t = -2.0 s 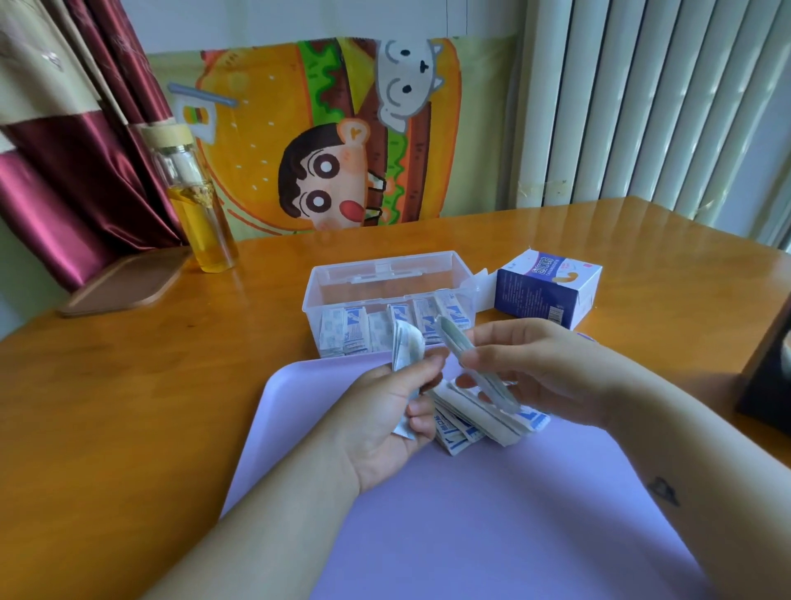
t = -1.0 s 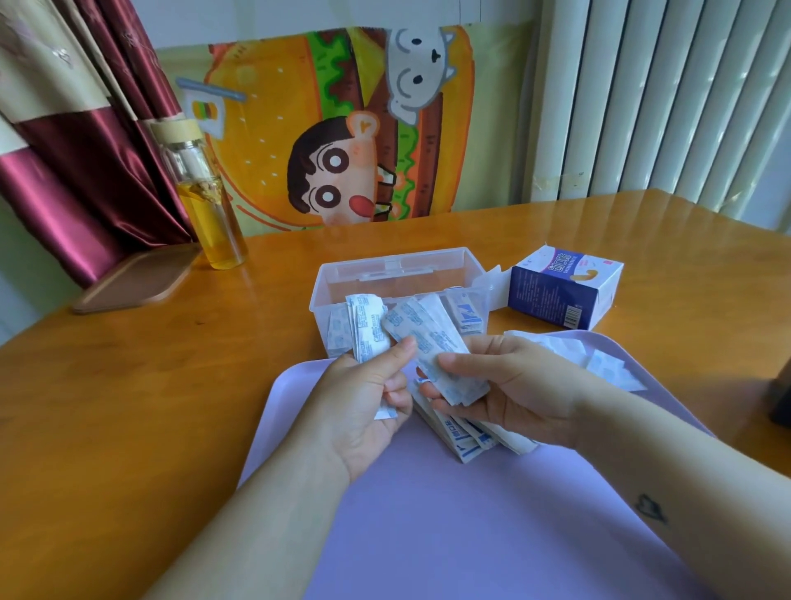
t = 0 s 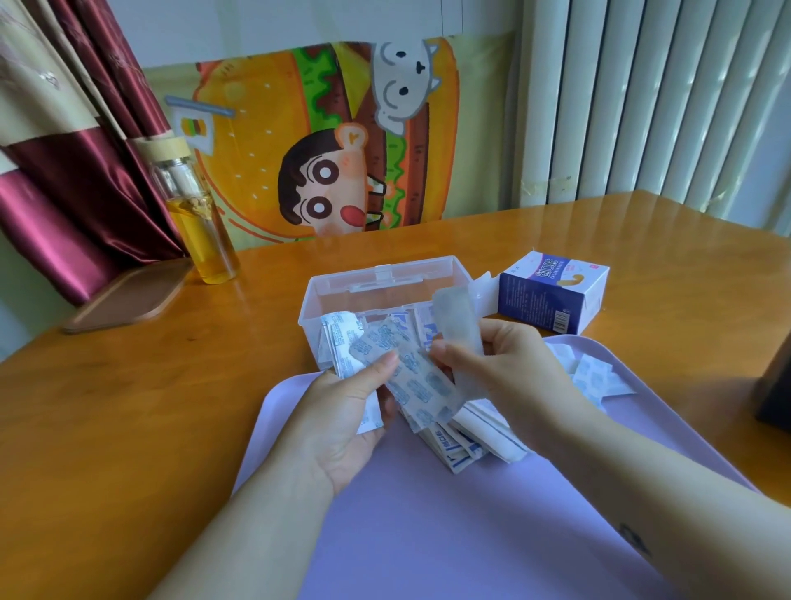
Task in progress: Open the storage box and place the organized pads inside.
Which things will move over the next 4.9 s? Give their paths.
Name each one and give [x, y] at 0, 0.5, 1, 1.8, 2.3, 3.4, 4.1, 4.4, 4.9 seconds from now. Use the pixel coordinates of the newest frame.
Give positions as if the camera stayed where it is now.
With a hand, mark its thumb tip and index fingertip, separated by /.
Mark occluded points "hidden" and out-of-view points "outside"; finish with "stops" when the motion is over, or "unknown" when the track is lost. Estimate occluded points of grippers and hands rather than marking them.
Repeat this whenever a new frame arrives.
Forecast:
stack of white wrapped bandage pads: [351, 365] [358, 371] [380, 379] [401, 401] [418, 407] [418, 367] [420, 334] [402, 303] [358, 223]
left hand: [403, 353]/[402, 334] [399, 358]/[407, 339] [406, 363]/[411, 339] [416, 359]/[447, 353] [447, 397]/[469, 388] [458, 377]/[464, 389] [429, 341]/[443, 365] [410, 313]/[425, 287] [378, 240]/[387, 237]
right hand: [428, 345]/[430, 351] [453, 342]/[435, 354] [420, 352]/[402, 379] [399, 388]/[400, 370] [397, 493]/[370, 332] [424, 369]/[395, 321] [434, 310]/[416, 316] [416, 288]/[403, 290] [364, 222]/[363, 211]

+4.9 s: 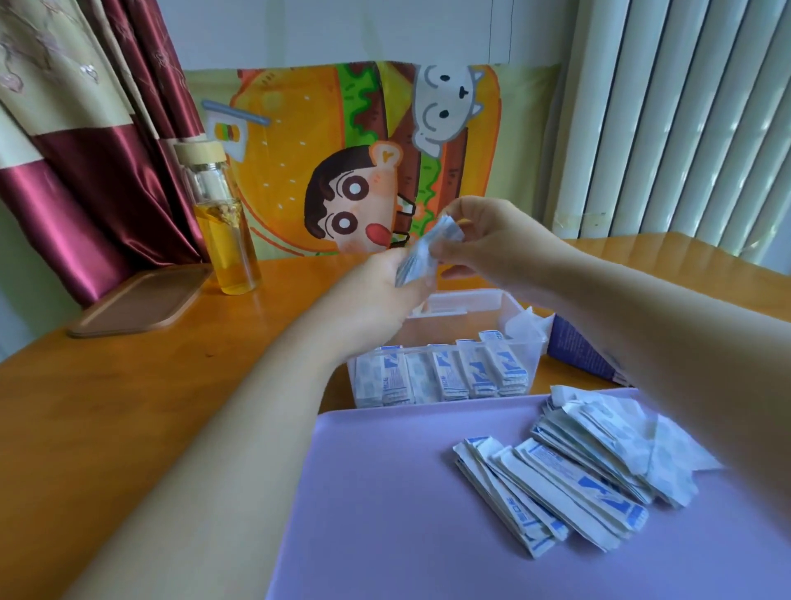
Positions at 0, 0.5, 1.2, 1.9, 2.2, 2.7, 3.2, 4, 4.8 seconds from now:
stack of white wrapped bandage pads: [426, 251] [422, 342] [424, 374] [423, 375] [420, 374] [425, 371] stops
stack of white wrapped bandage pads: [618, 435] [618, 435] [618, 435] [618, 435] [618, 435] [618, 435] [618, 435] [636, 482] [486, 443]
left hand: [446, 270]/[452, 268] [409, 344]/[415, 351] [415, 352]/[421, 362] [397, 325]/[414, 340] [395, 329]/[411, 339] [396, 301]/[434, 305] [483, 407]/[519, 412] [529, 464]/[557, 466] [422, 443]/[422, 410]
right hand: [426, 248]/[430, 238] [428, 340]/[413, 327] [411, 335]/[417, 326] [433, 372]/[431, 362] [433, 370]/[432, 362] [481, 302]/[466, 311] [626, 432]/[626, 404] [621, 519]/[658, 492] [469, 451]/[473, 448]

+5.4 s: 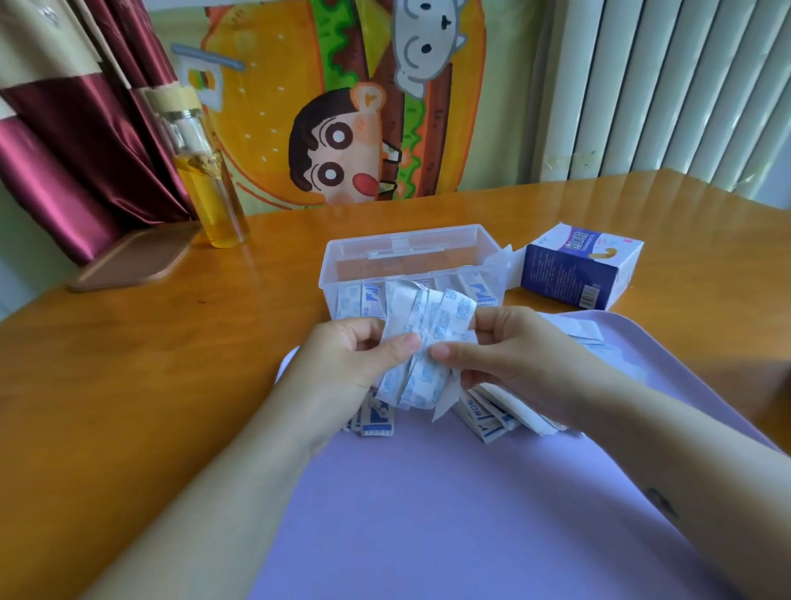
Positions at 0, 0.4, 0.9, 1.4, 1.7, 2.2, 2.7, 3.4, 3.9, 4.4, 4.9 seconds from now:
stack of white wrapped bandage pads: [424, 344] [444, 336] [445, 361] [434, 372] [378, 341] [404, 357] [405, 373] [386, 373] [375, 375] [381, 380] [371, 371]
left hand: [436, 333]/[425, 344] [404, 335]/[427, 329] [390, 340]/[428, 365] [449, 350]/[470, 355] [386, 310]/[413, 295] [397, 316]/[446, 310] [420, 347]/[451, 328] [411, 337]/[434, 308] [395, 332]/[421, 326] [413, 330]/[439, 329] [402, 326]/[416, 320]
right hand: [435, 358]/[416, 341] [441, 338]/[432, 335] [439, 359]/[437, 356] [420, 370]/[413, 374] [441, 368]/[420, 324] [437, 337]/[437, 319] [429, 338]/[422, 320] [572, 373]/[563, 340] [555, 377]/[556, 350] [482, 308]/[470, 309] [458, 316]/[439, 307]

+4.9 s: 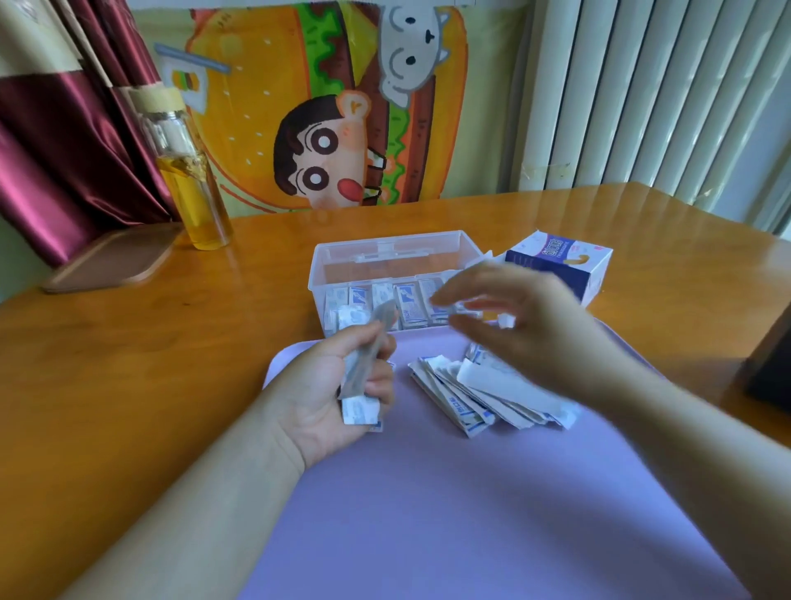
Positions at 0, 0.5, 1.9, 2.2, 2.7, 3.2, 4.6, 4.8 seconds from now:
stack of white wrapped bandage pads: [361, 369] [357, 368] [354, 366] [375, 372] [394, 360] [361, 357] [368, 372] [384, 370]
left hand: [391, 326]/[404, 320] [365, 317]/[389, 309] [375, 330]/[397, 313] [409, 331]/[427, 323] [420, 327]/[442, 331] [385, 324]/[407, 314] [353, 291]/[403, 316] [380, 304]/[428, 320]
right hand: [444, 316]/[426, 308] [491, 391]/[500, 372] [515, 355]/[525, 360] [486, 310]/[464, 328] [395, 327]/[394, 349] [479, 364]/[489, 355] [399, 313]/[398, 292] [379, 334]/[381, 307]

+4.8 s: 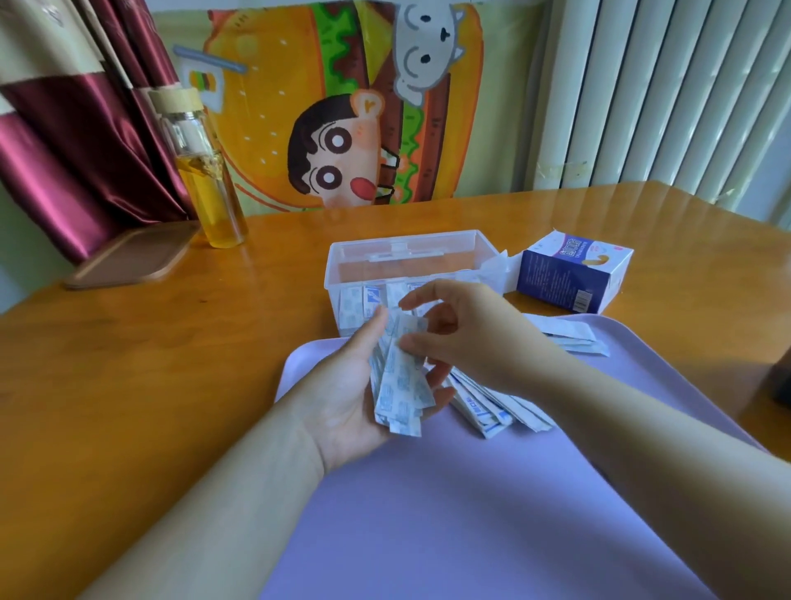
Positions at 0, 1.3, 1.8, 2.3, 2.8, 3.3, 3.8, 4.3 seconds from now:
stack of white wrapped bandage pads: [400, 371] [401, 381] [408, 362] [414, 336] [414, 260] [395, 194] [388, 216] [350, 284]
left hand: [397, 305]/[446, 321] [434, 366]/[437, 367] [438, 372]/[448, 368] [453, 365]/[455, 360] [418, 276]/[429, 284] [388, 205]/[389, 242] [332, 218]/[337, 214] [329, 257]/[344, 252]
right hand: [395, 335]/[398, 308] [386, 462]/[358, 345] [393, 458]/[365, 307] [385, 368]/[373, 304] [407, 247]/[413, 257] [381, 213]/[367, 228] [391, 224]/[387, 233] [349, 287]/[356, 290]

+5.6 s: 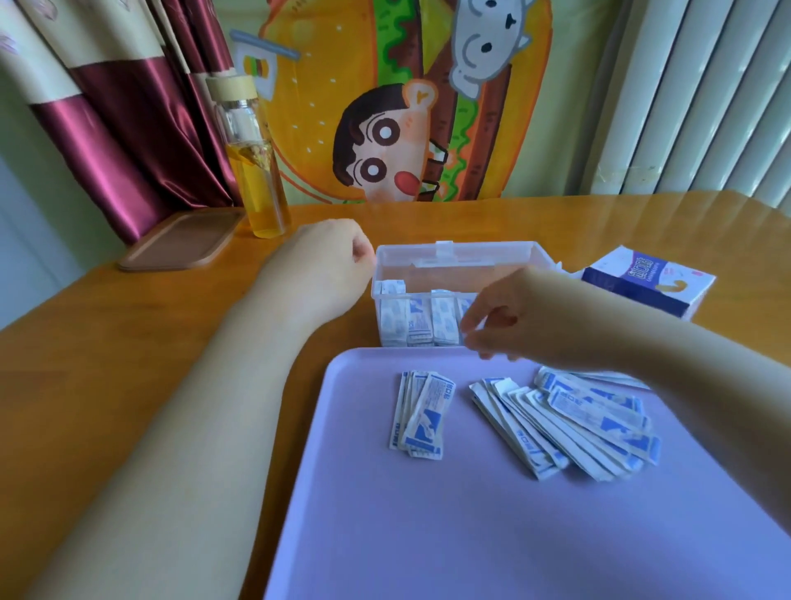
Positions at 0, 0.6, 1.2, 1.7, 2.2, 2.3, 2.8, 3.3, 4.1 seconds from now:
stack of blue-printed bandage pads: [423, 414] [425, 412] [502, 396] [483, 369] [486, 399] [489, 396] [450, 395] [429, 386] [428, 386]
small bunch of blue-printed bandage pads: [602, 417] [602, 417] [602, 417] hidden hidden hidden hidden [601, 410] [603, 375]
left hand: [373, 246]/[369, 260] [448, 414]/[403, 408] [524, 379]/[555, 405] [491, 351]/[508, 348] [522, 380]/[540, 382] [526, 386]/[540, 382] [487, 368]/[507, 362] [459, 349]/[475, 342] [461, 353]/[473, 342]
right hand: [463, 336]/[461, 340] [505, 392]/[494, 380] [513, 377]/[520, 369] [504, 361]/[513, 360] [491, 365]/[511, 368] [507, 344]/[514, 319] [477, 434]/[474, 304] [578, 426]/[574, 384] [587, 388]/[602, 392]

